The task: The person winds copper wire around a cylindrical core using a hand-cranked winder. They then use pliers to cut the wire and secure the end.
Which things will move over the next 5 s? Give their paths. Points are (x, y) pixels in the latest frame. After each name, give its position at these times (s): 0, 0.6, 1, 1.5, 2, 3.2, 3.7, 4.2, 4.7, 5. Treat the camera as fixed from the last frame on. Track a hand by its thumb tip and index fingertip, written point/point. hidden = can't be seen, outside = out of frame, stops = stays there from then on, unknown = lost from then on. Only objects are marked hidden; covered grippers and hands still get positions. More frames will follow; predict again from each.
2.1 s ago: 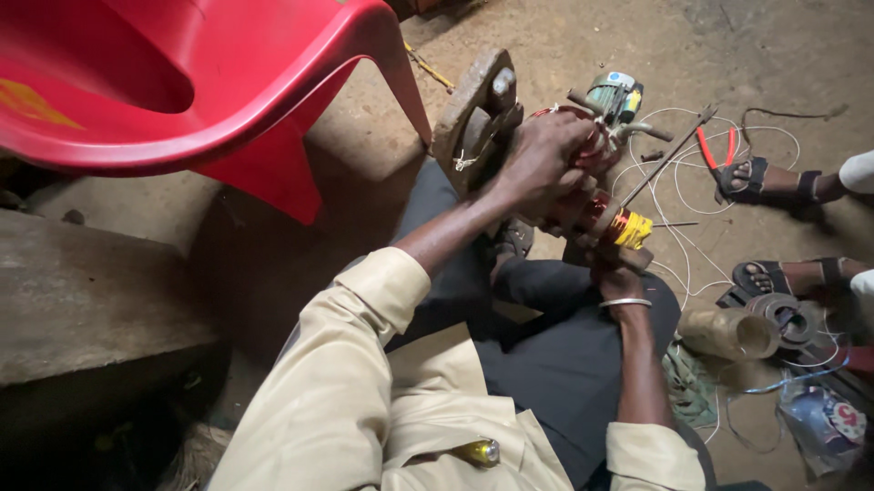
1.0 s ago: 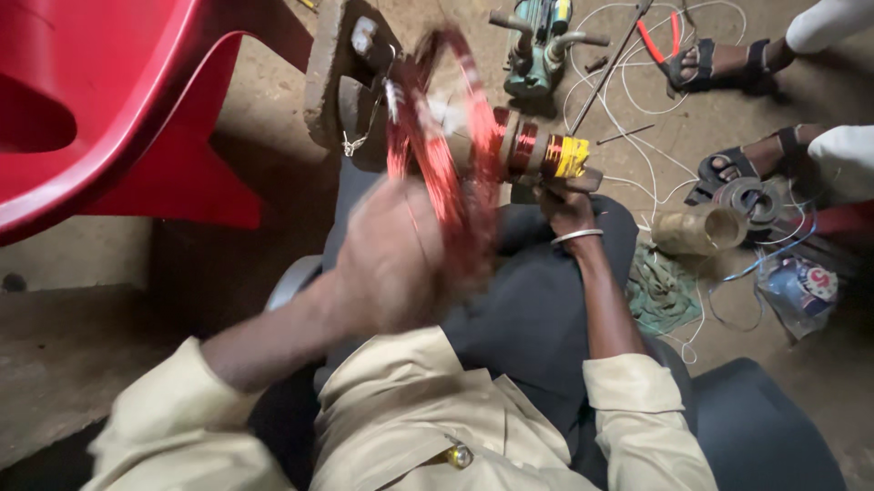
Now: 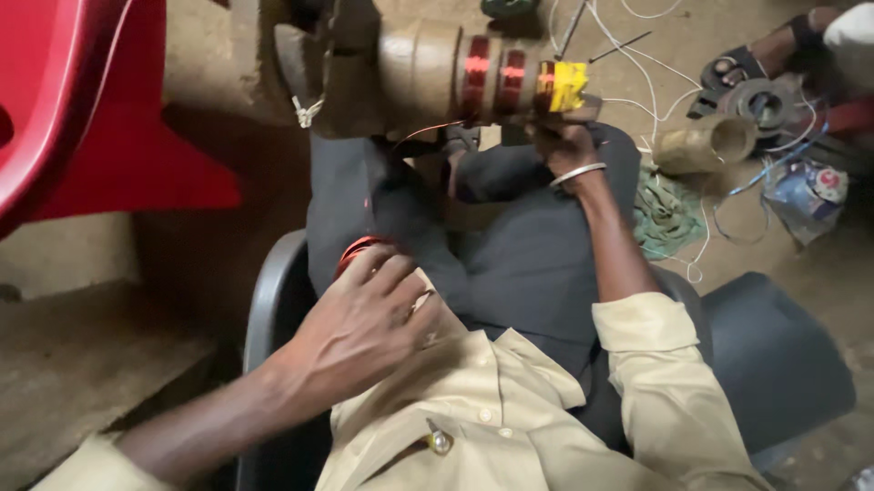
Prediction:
tied bundle of copper wire coils: (371, 266) (338, 278) stops
long white string: (683, 261) (683, 261) (683, 261) (683, 261) (683, 261) (683, 261) (683, 261) (683, 261) (597, 71) (691, 54)
small dark green scrap: hidden hidden (528, 79) (573, 60) (533, 57) hidden hidden hidden hidden hidden
stepped wooden winder core with copper windings and yellow tip: (494, 79) (459, 67) (421, 36) (418, 15) (422, 30) (412, 4) (407, 16) (383, 25) (373, 45) (401, 4)
left hand: (417, 329)/(424, 295) (533, 111)/(529, 39) (493, 97)/(492, 41) (482, 87)/(498, 14) (486, 88)/(509, 16) (475, 80)/(481, 8) (437, 73)/(470, 24) (404, 81)/(432, 48) (400, 95)/(418, 70) (424, 59)/(449, 31)
right hand: (530, 131)/(526, 124) (502, 117)/(496, 109) (528, 96)/(514, 94) (588, 59)/(573, 45) (544, 53)/(530, 52) (628, 311)/(639, 295) (692, 148)/(708, 141) (598, 177)/(599, 179) (552, 159)/(552, 158) (573, 132)/(573, 128)

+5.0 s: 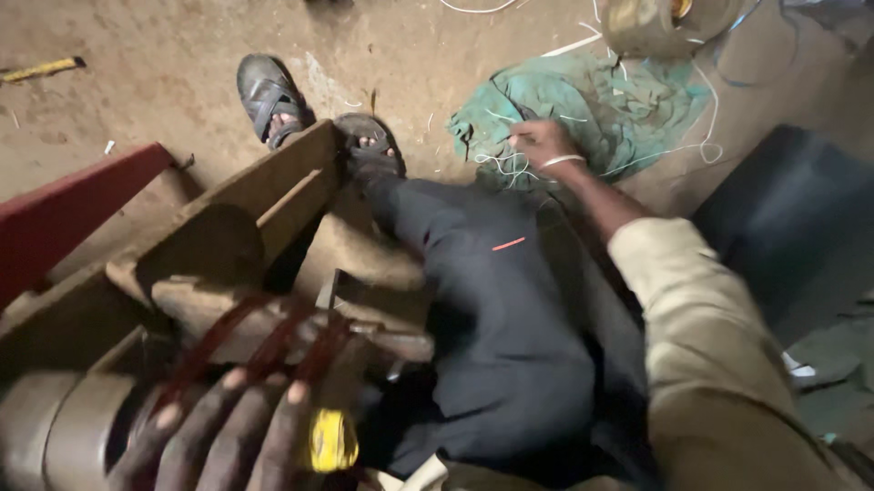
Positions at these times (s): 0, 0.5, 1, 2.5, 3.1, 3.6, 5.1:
long white string: (601, 172) (637, 247) (592, 334) (601, 321) (620, 311) (602, 363) (651, 262)
stepped wooden winder core with copper windings and yellow tip: (218, 423) outside outside outside outside outside outside
left hand: (285, 428)/(289, 382) (303, 425)/(273, 396) (322, 464)/(310, 449) (335, 475)/(334, 448) (342, 477)/(339, 459) (327, 480)/(329, 462) (370, 424)/(356, 395)
right hand: (508, 137)/(507, 125) (736, 339)/(739, 316) (330, 338)/(341, 326) (558, 459)/(537, 442) (514, 429)/(509, 422) (370, 383)/(372, 364) (397, 355)/(366, 341)

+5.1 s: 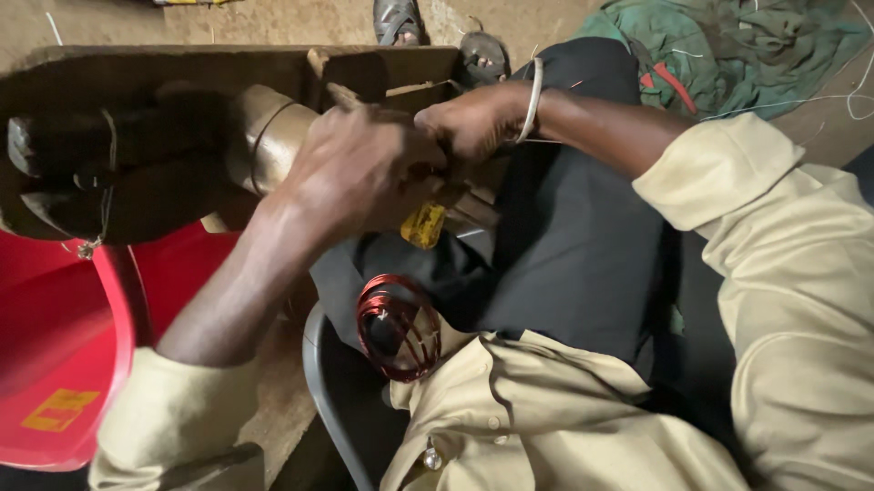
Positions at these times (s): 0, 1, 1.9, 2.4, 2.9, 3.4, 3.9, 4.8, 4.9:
long white string: (744, 109) (760, 108) (678, 149) (739, 121) (752, 119) (753, 120) (797, 120) (640, 108) (639, 109)
stepped wooden winder core with copper windings and yellow tip: (352, 180) (346, 197) stops
left hand: (425, 179)/(418, 161) (438, 175)/(410, 153) (394, 135)/(392, 100) (420, 142)/(413, 114) (449, 199)/(424, 162) (449, 176)/(434, 148) (462, 149)/(458, 132) (408, 132)/(383, 134) (426, 124)/(404, 133)
right hand: (459, 183)/(434, 171) (454, 175)/(419, 154) (449, 176)/(446, 162) (451, 171)/(405, 136) (444, 163)/(417, 158) (447, 172)/(406, 147) (507, 39)/(511, 22) (446, 157)/(437, 147) (451, 156)/(437, 142)

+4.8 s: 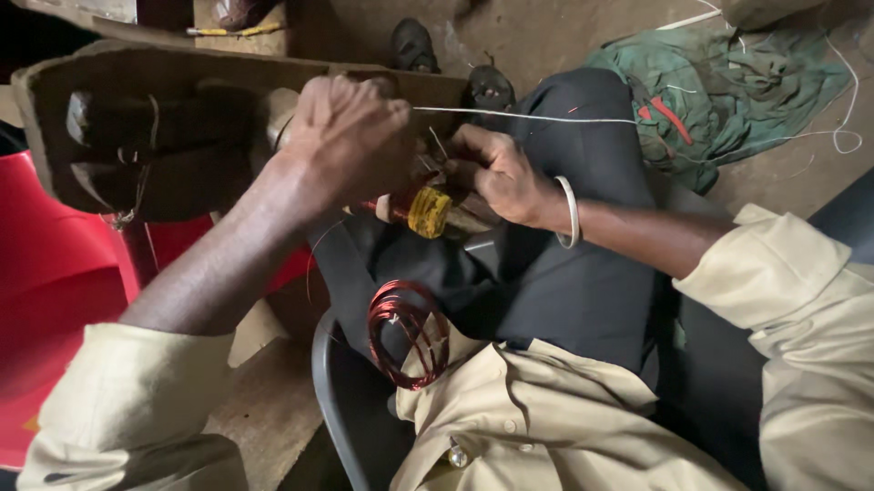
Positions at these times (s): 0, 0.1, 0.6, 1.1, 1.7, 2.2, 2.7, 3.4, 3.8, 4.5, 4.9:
long white string: (635, 123) (634, 123) (631, 119) (630, 125) (629, 125) (629, 123) (626, 120) (625, 121) (625, 120) (591, 121) (566, 133)
left hand: (414, 142)/(391, 144) (432, 133)/(411, 142) (453, 166)/(444, 154) (428, 157)/(420, 147) (424, 164)/(419, 143) (423, 153)/(405, 139) (425, 148)/(412, 135) (418, 159)/(411, 132) (417, 155)/(411, 131) (351, 173)/(354, 149) (343, 181)/(319, 137)
right hand: (450, 168)/(442, 159) (455, 166)/(442, 154) (486, 105)/(487, 106) (450, 164)/(443, 130) (450, 162)/(442, 152) (438, 136)/(444, 144) (443, 144)/(455, 151) (440, 154)/(450, 129) (442, 165)/(432, 151) (396, 161)/(407, 148) (834, 75)/(837, 90)

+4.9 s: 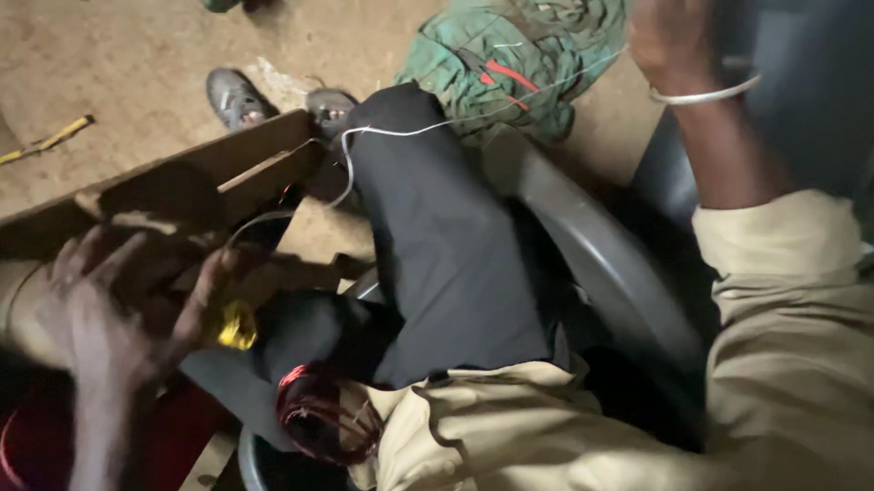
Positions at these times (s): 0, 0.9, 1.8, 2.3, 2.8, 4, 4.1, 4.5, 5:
red-handled pliers: (494, 71) (494, 71) (575, 107) (764, 174) (655, 164) (462, 67) (455, 79) (427, 112) (415, 162)
long white string: (423, 131) (433, 133) (403, 68) (420, 98) (415, 104) (427, 94) stops
left hand: (214, 274)/(163, 242) (201, 308)/(181, 273) (200, 249)/(192, 227) (283, 213)/(233, 197) (262, 193)/(249, 187) (288, 132)/(247, 93) (289, 136)/(242, 95) (286, 111)/(248, 84) (289, 121)/(231, 91)
right hand: outside (513, 110)/(510, 105) (575, 124)/(580, 119) (784, 186)/(779, 181) (781, 193)/(769, 164) (510, 101)/(498, 92) (509, 122)/(504, 120) (492, 146)/(485, 136) (487, 179)/(478, 173)

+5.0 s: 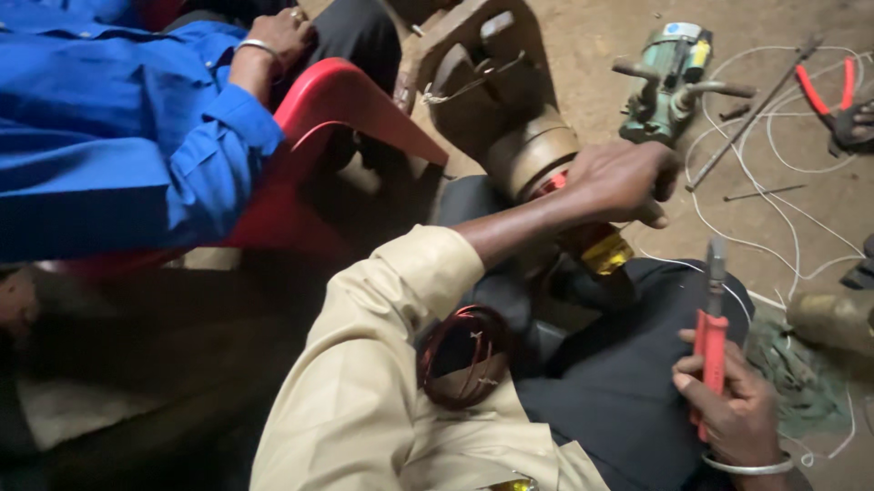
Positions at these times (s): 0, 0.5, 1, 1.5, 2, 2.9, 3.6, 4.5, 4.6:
red-handled pliers: (712, 325) (695, 329) (696, 325) (685, 330) (639, 337) (638, 273) (632, 275) stops
left hand: (663, 228)/(663, 188) (650, 217)/(652, 201) (633, 232)/(659, 217) (643, 225)/(648, 186) (642, 227)/(639, 180) (652, 221)/(639, 177) (651, 219)/(638, 178) (655, 222)/(634, 193) (660, 217)/(629, 194)
right hand: (684, 381)/(684, 371) (672, 387)/(670, 377) (673, 382)/(672, 374) (664, 389)/(667, 380) (639, 395)/(632, 372) (640, 320)/(633, 298) (627, 309)/(650, 300) (624, 308)/(643, 311) (624, 309)/(644, 310)

